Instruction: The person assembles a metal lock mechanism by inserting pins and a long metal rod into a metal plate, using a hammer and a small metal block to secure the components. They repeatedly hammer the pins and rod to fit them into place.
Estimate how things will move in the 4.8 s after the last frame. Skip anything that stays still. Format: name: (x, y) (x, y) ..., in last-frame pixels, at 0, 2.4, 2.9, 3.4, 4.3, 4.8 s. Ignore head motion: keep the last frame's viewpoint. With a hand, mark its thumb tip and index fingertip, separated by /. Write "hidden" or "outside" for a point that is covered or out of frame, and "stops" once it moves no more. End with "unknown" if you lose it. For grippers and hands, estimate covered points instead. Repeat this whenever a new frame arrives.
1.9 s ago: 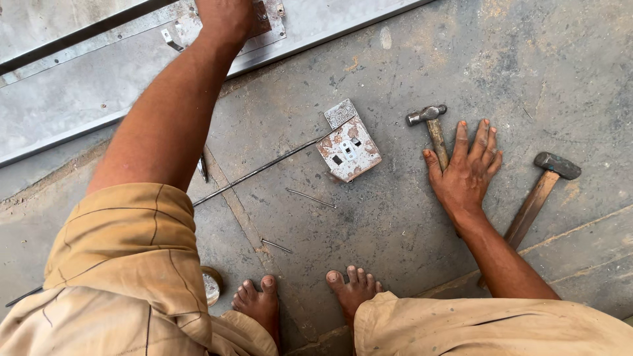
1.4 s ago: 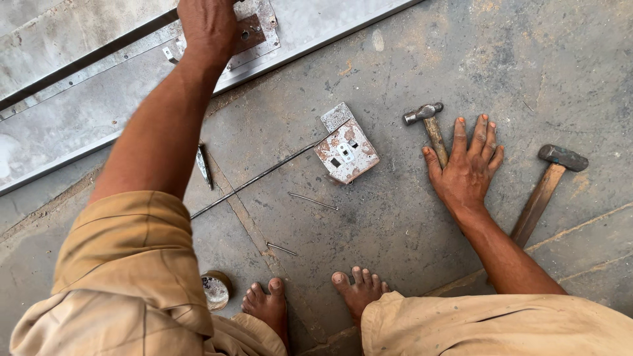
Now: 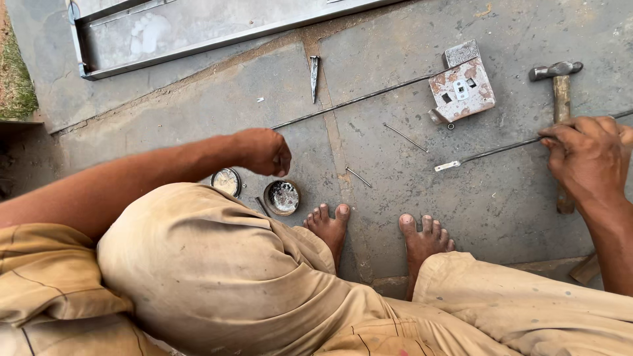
long metal rod with flattened end: (544, 138) hidden hidden hidden outside outside
left hand: (280, 175)/(281, 176) (338, 220)/(339, 217) (347, 221)/(348, 217) (354, 222)/(355, 217) (335, 210)/(336, 203) (316, 209)/(316, 202)

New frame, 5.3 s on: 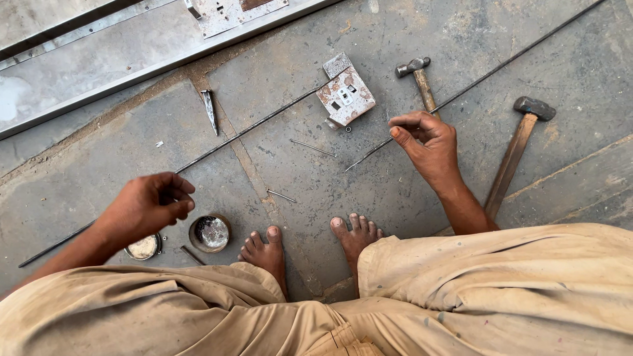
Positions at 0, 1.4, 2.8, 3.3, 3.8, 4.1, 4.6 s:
long metal rod with flattened end: (475, 84) (456, 106) (462, 102) (461, 98) (455, 104) stops
left hand: (196, 205)/(193, 195) (377, 158)/(380, 156) (371, 160)/(382, 150) (369, 159)/(375, 145) (371, 154)/(380, 147) (366, 159)/(382, 148) (365, 160)/(384, 146)
right hand: (390, 131)/(391, 123) (407, 169)/(404, 162) (396, 166)/(392, 162) (401, 162)/(398, 156) (388, 168)/(386, 162) (371, 170)/(372, 162) (370, 167)/(372, 163)

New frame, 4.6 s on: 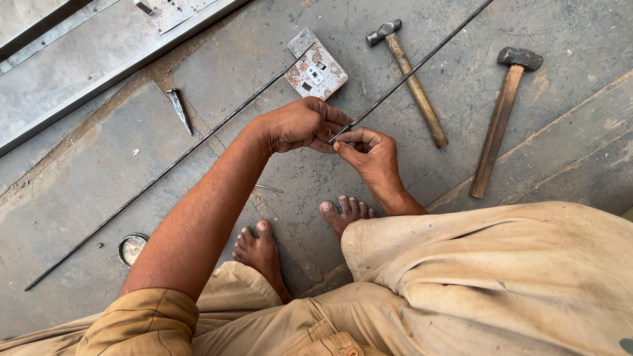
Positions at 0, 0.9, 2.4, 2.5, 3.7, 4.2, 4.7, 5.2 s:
rusty metal lock case with attached rod: (315, 74) (315, 74) (286, 122) (284, 128) (291, 133) (289, 131) (265, 41) (272, 21)
long metal rod with flattened end: (412, 71) (405, 61) outside outside (372, 11) (381, 0) outside outside
left hand: (327, 139)/(348, 122) (325, 142)/(338, 115) (277, 38)/(277, 40) (287, 37)/(292, 36) (297, 127)/(273, 87) (300, 156)/(271, 110) (271, 33)/(244, 8) (272, 0)/outside
right hand: (336, 146)/(338, 141) (326, 136)/(340, 130) (300, 121)/(306, 115) (298, 127)/(305, 120) (357, 16)/(357, 2) (355, 10)/outside (361, 5)/outside outside

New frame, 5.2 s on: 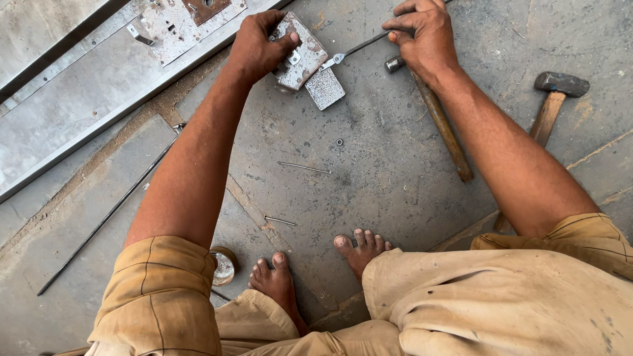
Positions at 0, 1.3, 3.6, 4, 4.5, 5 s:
rusty metal lock case with attached rod: (298, 51) (303, 60) (318, 46) (317, 53) (320, 43) (320, 42)
long metal rod with flattened end: (391, 32) (382, 30) outside stops
ball-peen hammer with wooden handle: (435, 111) (435, 111) hidden (516, 103) (431, 42) (495, 36)
left hand: (299, 37)/(289, 17) (304, 44)/(296, 24) (323, 40)/(308, 32) (332, 49)/(314, 34) (332, 33)/(318, 18) (333, 31)/(316, 16)

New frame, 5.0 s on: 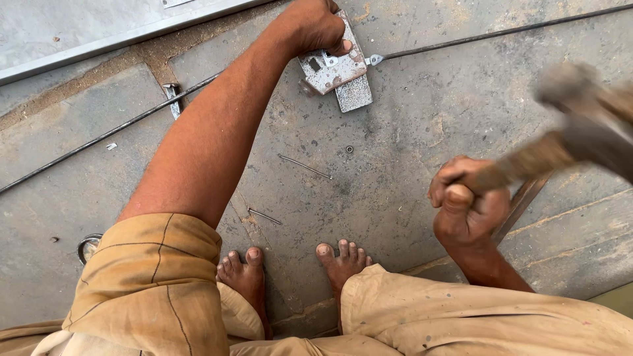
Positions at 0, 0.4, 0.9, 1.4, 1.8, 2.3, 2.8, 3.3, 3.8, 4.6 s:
ball-peen hammer with wooden handle: (539, 155) (436, 98) (403, 97) (434, 104) (400, 113) (396, 117) (426, 90) (422, 97) (492, 125) (395, 111)
left hand: (350, 51)/(335, 27) (349, 56)/(334, 25) (342, 54)/(334, 21) (346, 54)/(332, 23) (347, 55)/(332, 23) (350, 55)/(336, 23) (346, 56)/(332, 32) (346, 56)/(332, 41) (350, 55)/(336, 35) (348, 54)/(333, 23)
right hand: (439, 182)/(433, 171) (421, 172)/(417, 178) (401, 176)/(402, 178) (416, 176)/(423, 170) (399, 168)/(407, 170) (397, 172)/(406, 174) (410, 166)/(414, 163) (400, 170)/(411, 158) (422, 168)/(433, 162) (394, 176)/(403, 174)

